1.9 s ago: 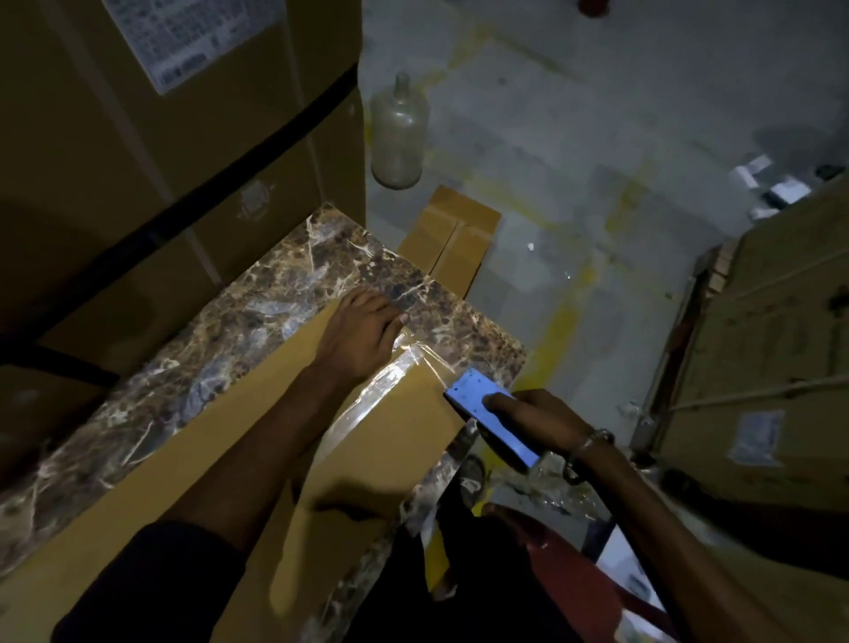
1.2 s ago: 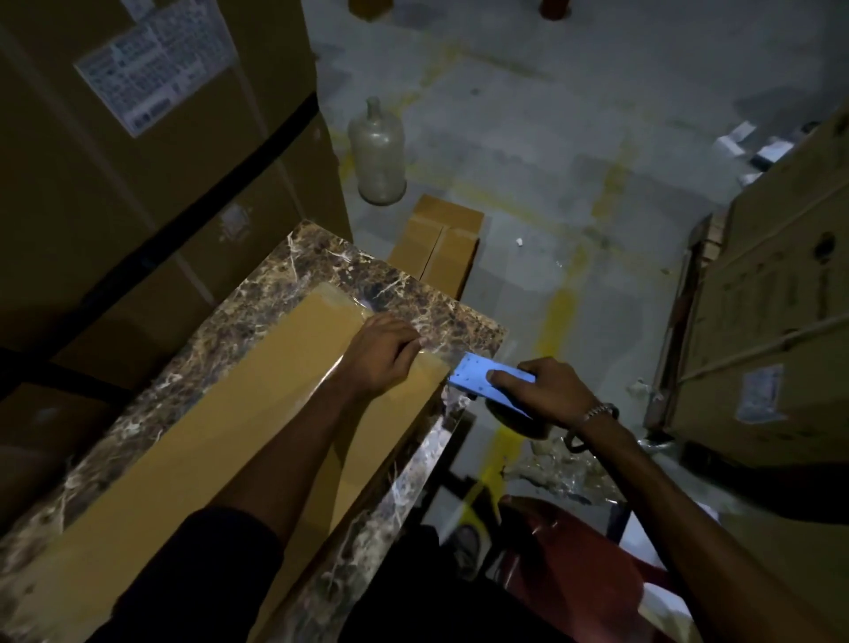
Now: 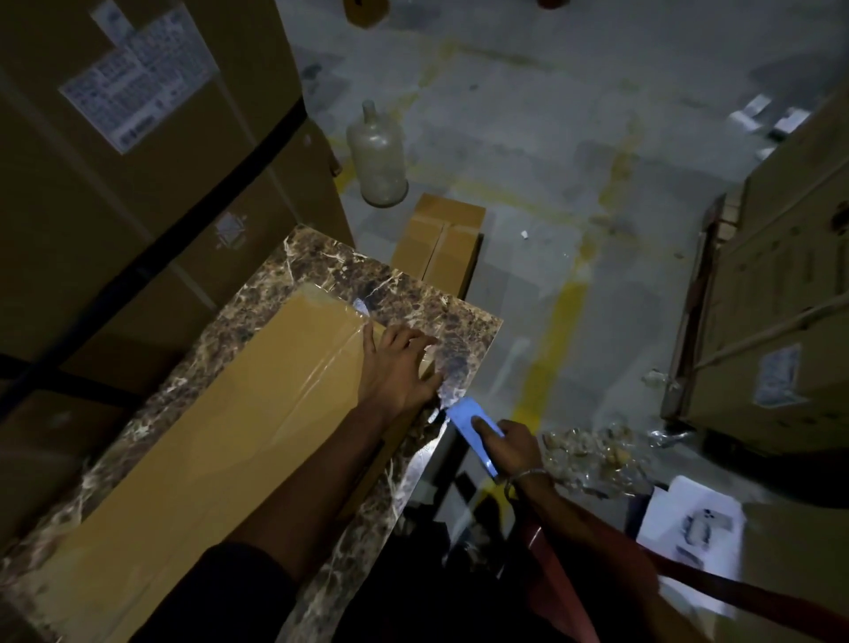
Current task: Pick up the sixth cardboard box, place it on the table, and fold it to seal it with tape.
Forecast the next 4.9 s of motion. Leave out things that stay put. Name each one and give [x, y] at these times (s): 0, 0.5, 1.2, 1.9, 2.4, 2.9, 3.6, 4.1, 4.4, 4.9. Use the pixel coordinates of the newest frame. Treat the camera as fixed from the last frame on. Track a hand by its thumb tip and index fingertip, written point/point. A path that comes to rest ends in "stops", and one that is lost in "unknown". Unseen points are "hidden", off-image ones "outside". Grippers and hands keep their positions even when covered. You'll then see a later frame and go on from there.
taped Crompton cardboard box: [232, 464] [232, 464] [232, 464] [232, 464] [232, 464] [207, 452] [226, 412] [238, 398] [261, 392] [274, 375]
blue tape dispenser: [476, 435] [459, 336] [468, 350] [468, 350] [468, 350] [468, 350] [468, 350] [468, 350] [468, 350] [463, 344]
left hand: [444, 373]/[431, 346] [437, 363]/[428, 360] [356, 300]/[338, 299] [312, 279]/[312, 287] [306, 273]/[303, 283] [258, 323]/[251, 311] [139, 563]/[78, 590] [187, 522]/[149, 558] [237, 519]/[185, 524] [267, 463]/[242, 447]
right hand: [475, 419]/[497, 446] [460, 345]/[469, 340] [398, 345]/[400, 350] [382, 325]/[395, 341] [360, 325]/[365, 319] [383, 322]/[386, 345] [283, 368]/[302, 324] [288, 321]/[302, 295] [354, 322]/[361, 302] [454, 375]/[468, 357]

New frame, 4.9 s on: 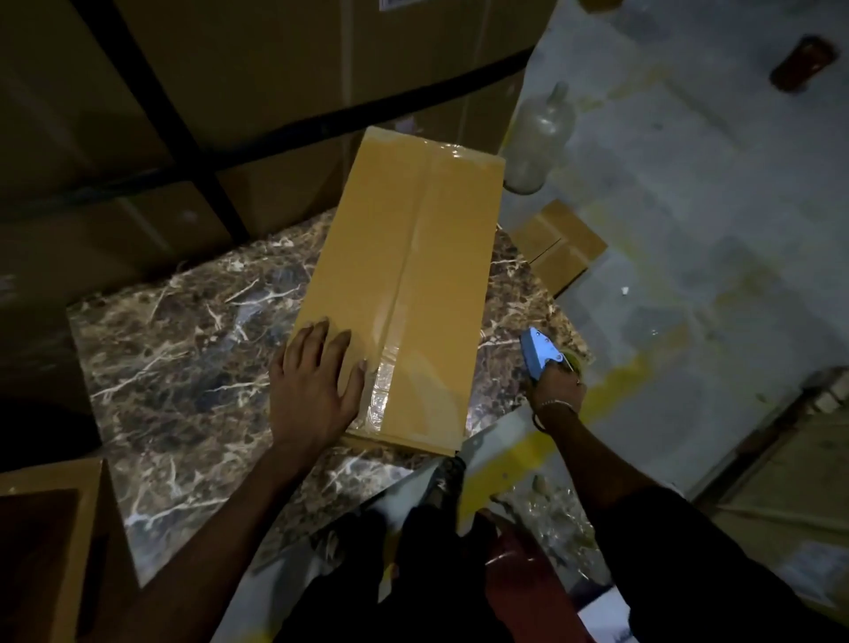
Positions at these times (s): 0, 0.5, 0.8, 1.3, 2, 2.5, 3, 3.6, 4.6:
blue tape dispenser: [547, 358] [514, 393] [416, 451] [379, 484] [371, 497] [336, 472] [357, 449] [340, 442] [409, 450]
left hand: [358, 361]/[341, 334] [364, 368]/[360, 351] [339, 420]/[365, 419] [289, 471]/[322, 460] [306, 468]/[329, 453] [283, 443]/[291, 434] [237, 409]/[243, 408] [247, 380]/[274, 382] [274, 347]/[291, 372]
right hand: [528, 381]/[549, 373] [508, 405]/[503, 395] [415, 463]/[416, 458] [368, 485]/[378, 483] [364, 514]/[362, 494] [334, 457]/[365, 486] [350, 434]/[392, 457] [338, 421]/[376, 447] [395, 454]/[462, 468]

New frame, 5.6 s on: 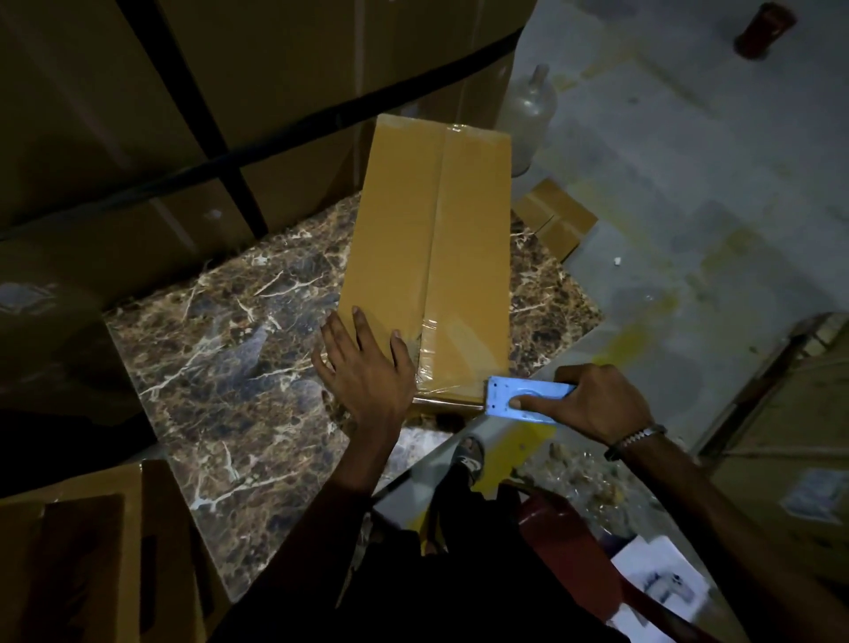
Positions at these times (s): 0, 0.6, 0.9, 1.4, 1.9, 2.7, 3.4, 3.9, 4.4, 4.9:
taped Crompton cardboard box: [431, 262] [431, 262] [431, 262] [431, 262] [431, 262] [431, 262] [431, 262] [431, 262] [431, 262] [400, 268]
blue tape dispenser: [528, 399] [559, 407] [543, 406] [541, 412] [567, 360] [542, 320] stops
left hand: [391, 332]/[351, 311] [394, 332]/[362, 307] [442, 343]/[417, 314] [509, 394]/[486, 336] [514, 396]/[488, 338] [357, 387]/[359, 357] [333, 391]/[344, 370] [311, 355]/[320, 348] [311, 353]/[329, 354] [327, 347]/[282, 373]
right hand: [523, 399]/[578, 409] [553, 409]/[597, 414] [537, 403]/[579, 415] [529, 411]/[571, 426] [567, 357]/[585, 384] [399, 375]/[403, 368] [484, 407]/[501, 400] [370, 396]/[374, 357] [459, 394]/[470, 338] [443, 373]/[450, 362]

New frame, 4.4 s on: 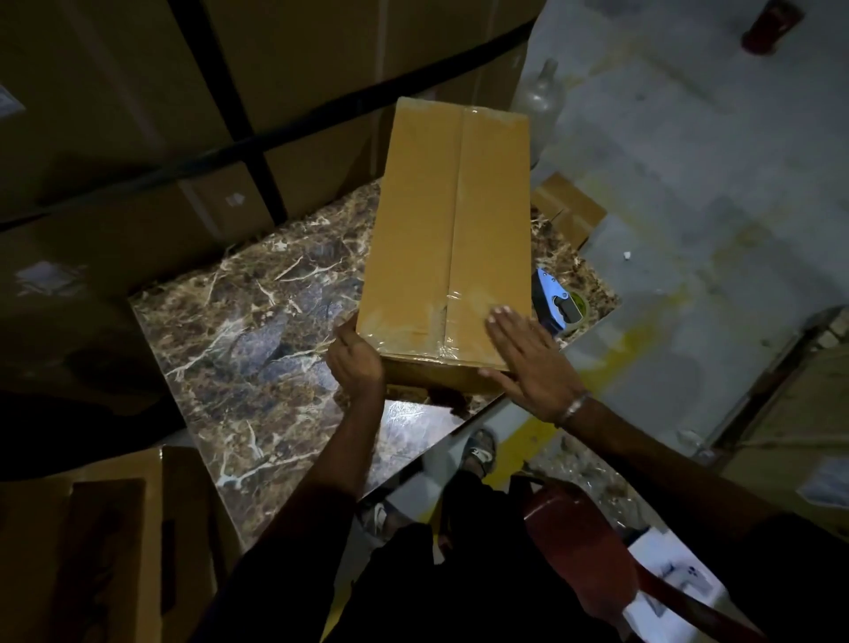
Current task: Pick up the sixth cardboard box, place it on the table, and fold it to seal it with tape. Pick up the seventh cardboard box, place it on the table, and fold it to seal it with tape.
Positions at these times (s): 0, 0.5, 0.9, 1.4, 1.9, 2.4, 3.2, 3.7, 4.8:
taped Crompton cardboard box: [451, 239] [423, 247] [425, 246] [409, 271] [176, 389] hidden hidden hidden hidden
left hand: [336, 329]/[353, 332] [354, 322]/[308, 349] [395, 324]/[337, 355] [354, 345]/[302, 360] outside unknown
right hand: [484, 367]/[494, 313] [469, 345]/[473, 338] [495, 180]/[510, 164] [454, 145]/[485, 145] [247, 181]/[321, 189] outside unknown

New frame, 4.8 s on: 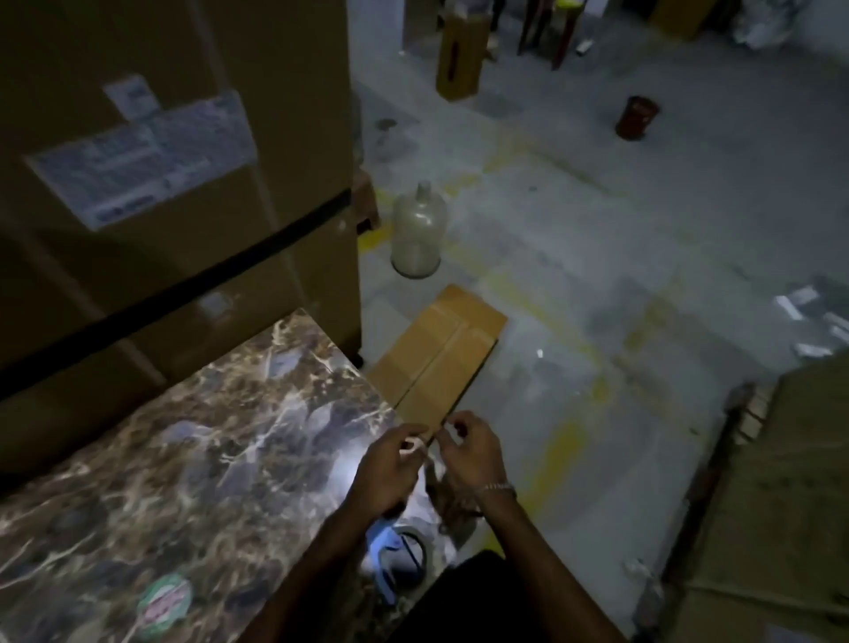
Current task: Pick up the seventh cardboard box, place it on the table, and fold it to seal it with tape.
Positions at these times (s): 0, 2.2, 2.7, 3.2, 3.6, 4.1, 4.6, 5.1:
untaped cardboard box with loose flaps: [435, 358] [454, 346] [514, 273] [521, 289] [409, 414] [190, 535] [126, 568] [124, 584]
right hand: [439, 436]/[446, 429] [492, 299]/[494, 294] [557, 217]/[560, 208] [610, 162]/[619, 140] [529, 235]/[537, 221] [322, 305]/[342, 292] [307, 336]/[300, 298] [69, 553]/[114, 530]

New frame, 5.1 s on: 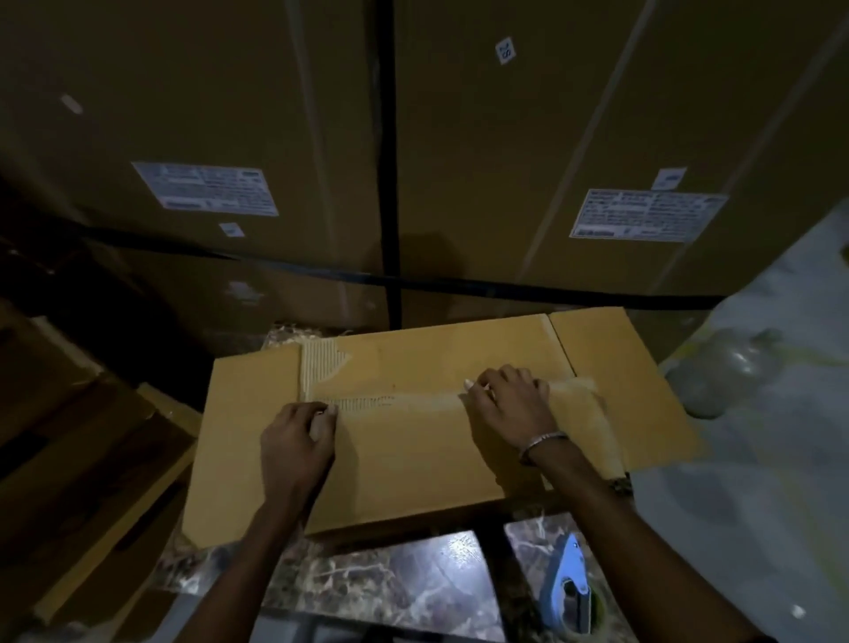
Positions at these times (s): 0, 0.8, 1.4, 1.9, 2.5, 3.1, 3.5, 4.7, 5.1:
untaped cardboard box with loose flaps: [444, 424] [430, 467] [454, 438] [421, 464] [443, 453] [482, 457] [471, 444] [431, 429] [431, 429]
left hand: [330, 410]/[324, 414] [365, 341]/[376, 347] [410, 329]/[373, 297] [258, 409]/[212, 415] [186, 477]/[198, 471] [374, 584]/[370, 512] [375, 568]/[394, 503] [456, 487]/[463, 463] [457, 486]/[466, 463]
right hand: [472, 385]/[479, 393] [494, 531]/[505, 521] [656, 425]/[710, 439] [538, 463]/[546, 441] [505, 335]/[528, 273] [524, 323]/[540, 291] [510, 393]/[510, 368] [559, 580]/[580, 617] [553, 611]/[562, 603]

